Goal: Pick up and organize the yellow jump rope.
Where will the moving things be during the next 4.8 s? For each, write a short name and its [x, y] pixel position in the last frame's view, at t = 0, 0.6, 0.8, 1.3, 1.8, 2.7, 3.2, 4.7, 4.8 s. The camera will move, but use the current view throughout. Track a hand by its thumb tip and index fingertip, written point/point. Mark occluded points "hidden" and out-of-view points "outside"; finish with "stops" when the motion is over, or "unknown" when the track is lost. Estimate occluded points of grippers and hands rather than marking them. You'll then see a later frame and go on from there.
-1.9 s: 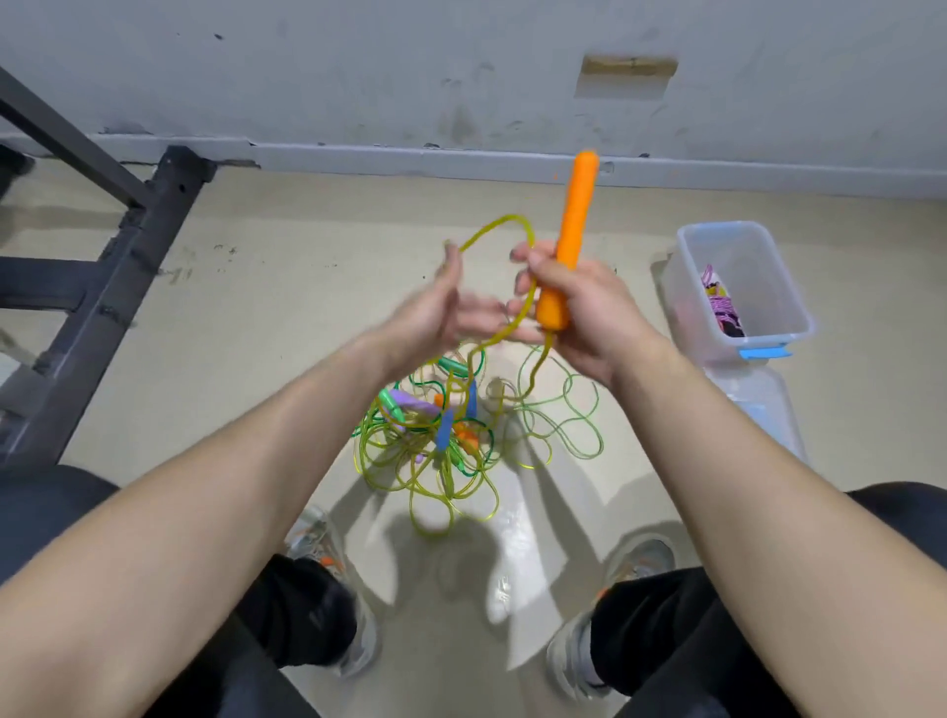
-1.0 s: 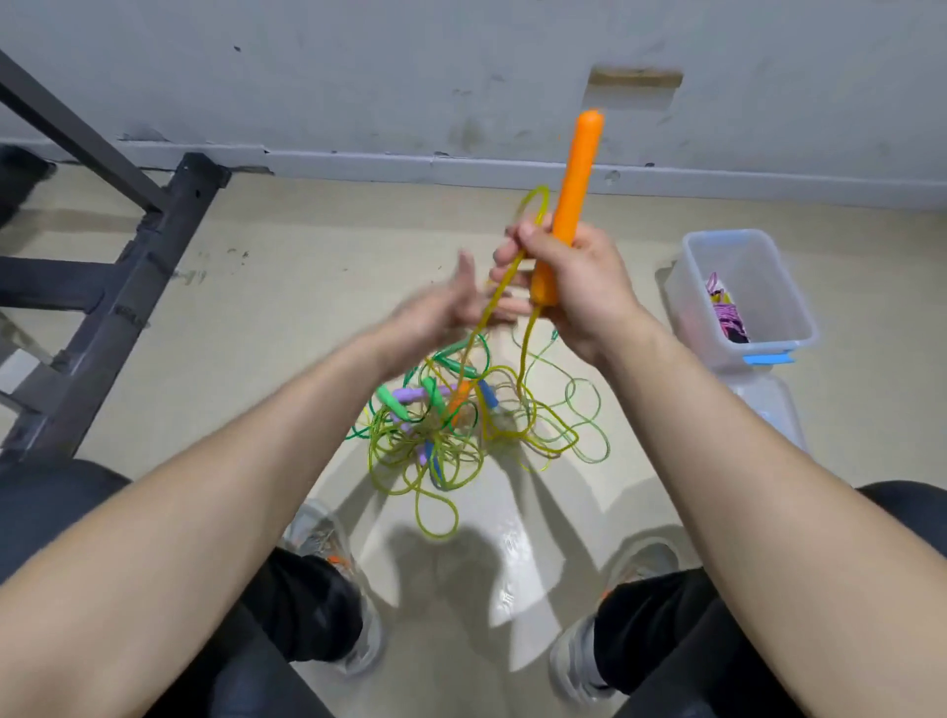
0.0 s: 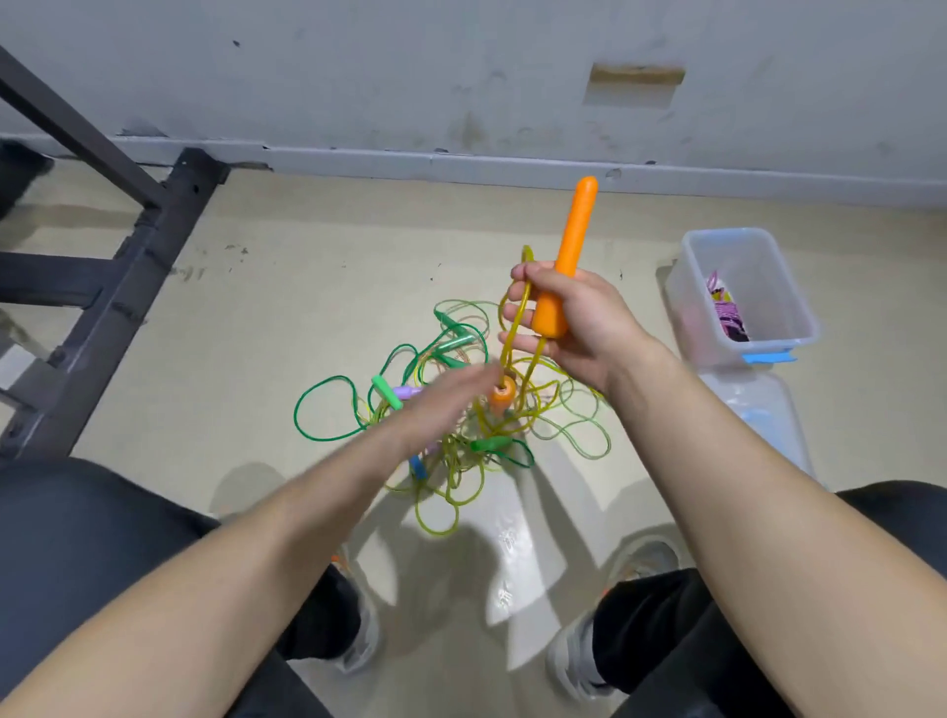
yellow jump rope with orange handles: [536, 326] [479, 389] [481, 410] [479, 425] [487, 426] [491, 460] [493, 465] [473, 403] [474, 398]
left hand: [510, 366]/[512, 387] [473, 359]/[498, 375] [503, 391]/[518, 405] [475, 457]/[495, 439] [504, 385]/[518, 416] [518, 458]/[534, 446] [512, 419]/[540, 442] [478, 374]/[462, 375] [475, 368]/[465, 372]
right hand: [520, 272]/[513, 278] [536, 377]/[531, 352] [515, 412]/[502, 385] [522, 443]/[532, 415] [501, 402]/[514, 386] [543, 396]/[550, 389] [545, 383]/[544, 376] [502, 389]/[506, 420] [496, 392]/[495, 430]

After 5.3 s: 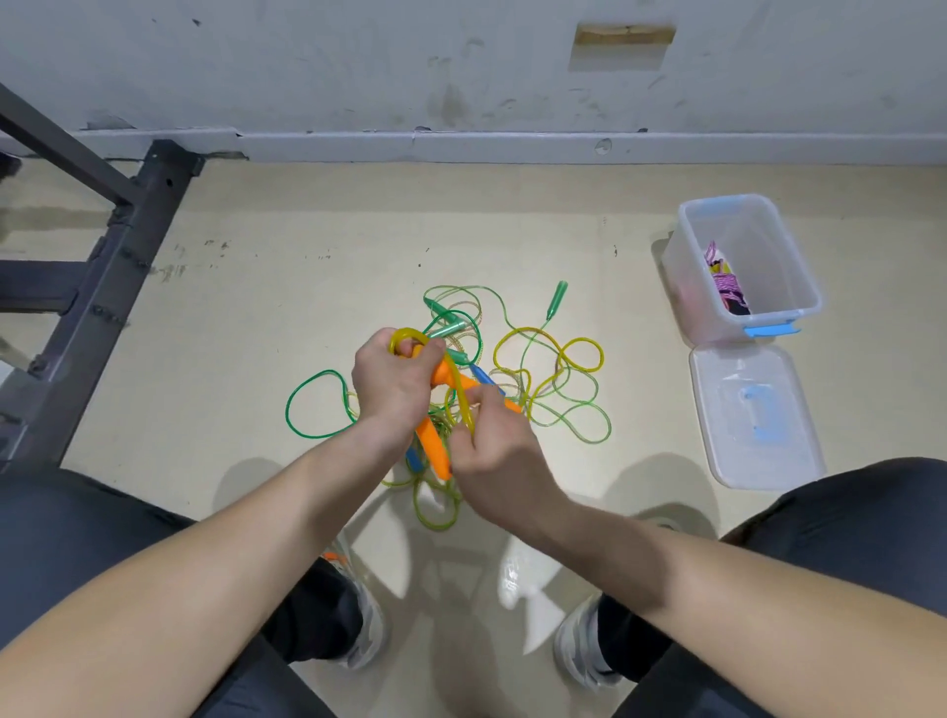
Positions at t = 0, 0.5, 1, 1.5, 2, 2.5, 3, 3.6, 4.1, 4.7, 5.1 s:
yellow jump rope with orange handles: [448, 385] [442, 350] [432, 343] [462, 379] [459, 363] [468, 375] [475, 414] [476, 426] [467, 436] [473, 418] [470, 412]
left hand: [446, 336]/[418, 357] [427, 294]/[416, 309] [420, 285]/[422, 294] [477, 344]/[440, 347] [439, 308]/[415, 328] [480, 329]/[447, 332] [510, 394]/[484, 384] [499, 403]/[485, 364] [498, 392]/[498, 370] [503, 397]/[491, 358] [500, 393]/[485, 333]
right hand: [461, 420]/[462, 393] [427, 448]/[428, 386] [468, 442]/[446, 430] [498, 359]/[511, 384] [449, 405]/[445, 413] [523, 327]/[494, 345] [515, 333]/[517, 373] [489, 378]/[495, 370] [498, 376]/[506, 369] [511, 368]/[503, 369] [511, 367]/[494, 371]

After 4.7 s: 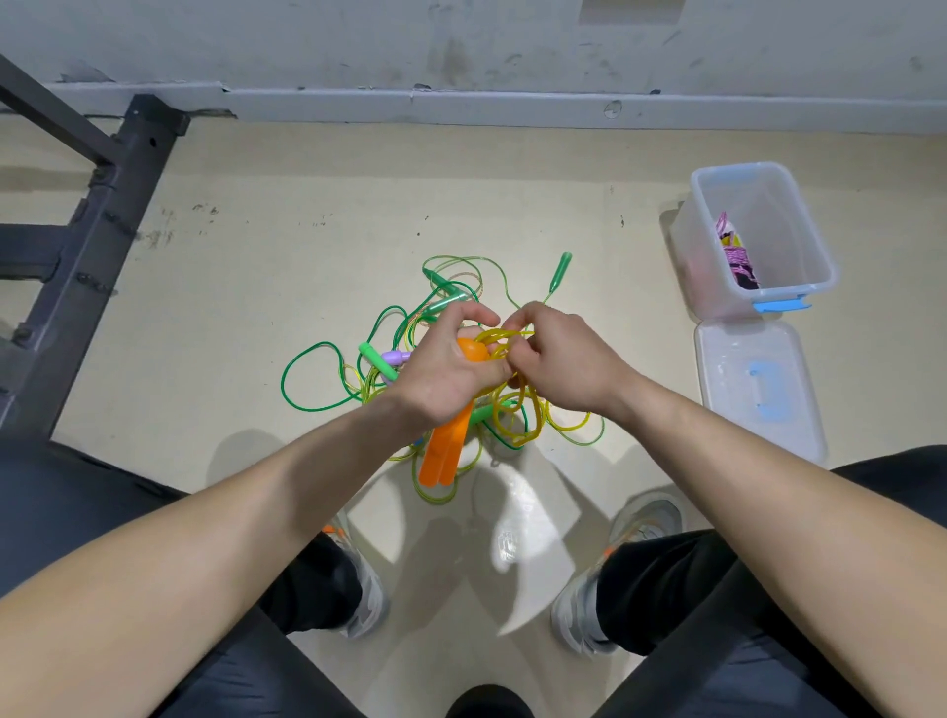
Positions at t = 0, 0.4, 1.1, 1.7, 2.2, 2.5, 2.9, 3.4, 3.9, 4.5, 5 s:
yellow jump rope with orange handles: [476, 392] [474, 385] [464, 385] [458, 393] [449, 400] [451, 403] [455, 407] [471, 420] [470, 417] [475, 414] [463, 383]
left hand: [508, 370]/[497, 329] [505, 367]/[490, 303] [480, 369]/[477, 306] [481, 374]/[484, 314] [474, 392]/[488, 347] [479, 400]/[486, 356] [485, 399]/[504, 363] [486, 425]/[498, 372] [493, 417]/[492, 372] [472, 403]/[489, 378] [460, 378]/[476, 343]
right hand: [517, 340]/[508, 341] [518, 339]/[499, 343] [491, 356]/[474, 336] [516, 361]/[499, 363] [500, 385]/[502, 370] [485, 382]/[489, 384] [501, 385]/[513, 387] [493, 403]/[511, 406] [490, 394]/[516, 384] [492, 406]/[514, 402] [481, 370]/[504, 389]

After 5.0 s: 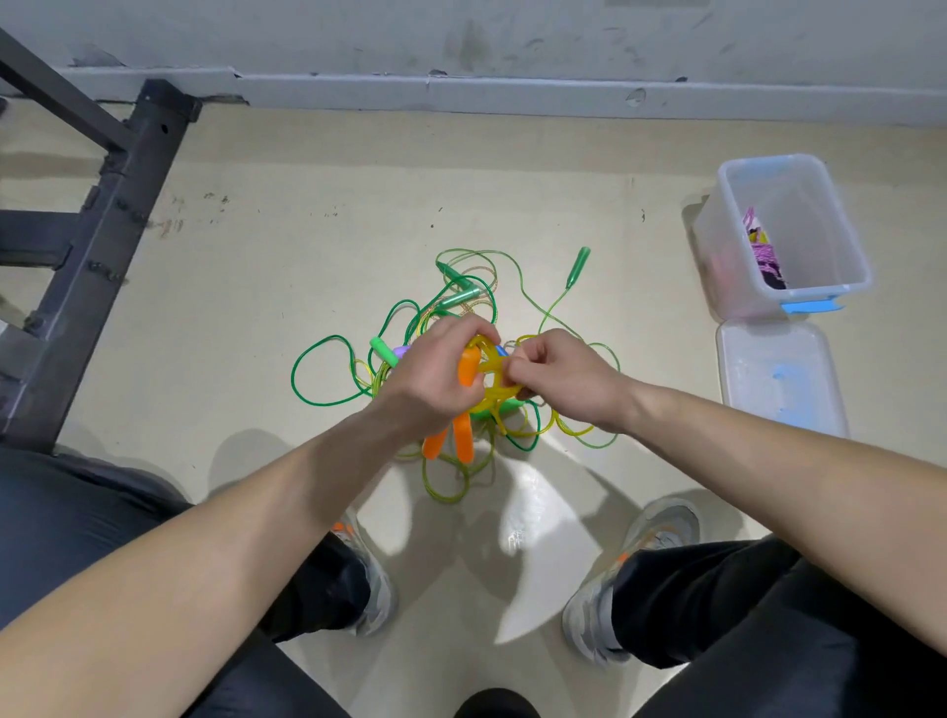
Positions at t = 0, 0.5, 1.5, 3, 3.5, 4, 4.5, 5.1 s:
yellow jump rope with orange handles: [481, 385] [471, 379] [430, 326] [438, 283] [424, 302] [400, 303] [455, 327] [477, 316]
left hand: [477, 379]/[495, 342] [454, 383]/[479, 344] [398, 306]/[412, 271] [428, 270]/[430, 229] [411, 292]/[414, 253] [392, 275]/[385, 240] [462, 303]/[461, 256] [436, 226]/[447, 227]
right hand: [500, 372]/[524, 392] [488, 334]/[530, 363] [562, 353]/[496, 364] [525, 344]/[540, 291] [507, 276]/[495, 314] [573, 390]/[584, 393] [537, 263]/[532, 307] [480, 310]/[502, 360]

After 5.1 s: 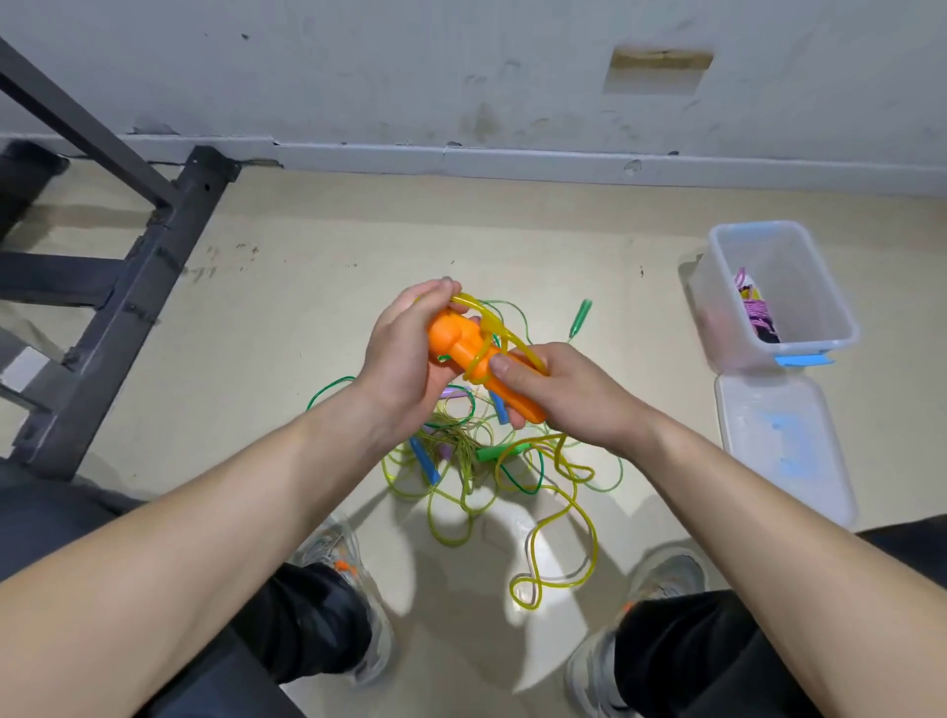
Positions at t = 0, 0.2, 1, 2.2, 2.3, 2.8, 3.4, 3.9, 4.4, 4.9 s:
yellow jump rope with orange handles: [485, 363] [487, 364] [526, 390] [489, 344] [477, 350] [509, 366] [499, 398] [509, 357] [502, 382] [515, 376]
left hand: [451, 284]/[461, 285] [457, 316]/[458, 284] [508, 318]/[509, 345] [446, 282]/[446, 296] [450, 296]/[447, 304] [477, 304]/[484, 329] [495, 347]/[495, 353] [473, 307]/[481, 332] [484, 336]/[482, 341] [483, 315]/[487, 333]
right hand: [488, 358]/[507, 403] [495, 367]/[512, 400] [519, 327]/[503, 376] [495, 391]/[486, 426] [472, 407]/[487, 414] [532, 334]/[527, 371] [508, 411]/[522, 400] [519, 359]/[532, 385] [514, 392]/[533, 393] [536, 340]/[534, 385]

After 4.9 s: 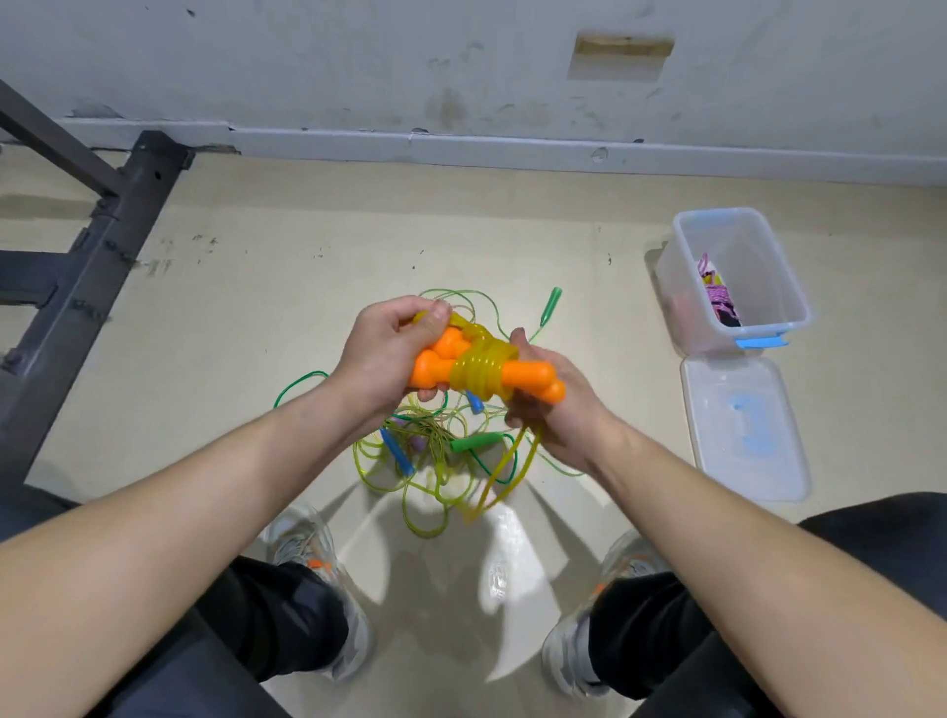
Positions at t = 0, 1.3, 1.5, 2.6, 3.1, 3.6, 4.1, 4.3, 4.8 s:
yellow jump rope with orange handles: [481, 366] [459, 336] [459, 342] [470, 375] [463, 367] [466, 392] [466, 405] [467, 414] [479, 373]
left hand: [446, 304]/[452, 323] [410, 289]/[418, 308] [407, 293]/[408, 306] [445, 324]/[445, 346] [433, 308]/[429, 326] [465, 335]/[451, 330] [485, 418]/[465, 352] [491, 427]/[469, 360] [478, 357]/[458, 327]
right hand: [501, 329]/[500, 374] [505, 369]/[506, 378] [499, 378]/[491, 396] [523, 377]/[524, 378] [513, 359]/[520, 373] [492, 383]/[502, 402] [498, 414]/[489, 401] [503, 425]/[479, 426] [483, 339]/[483, 362]

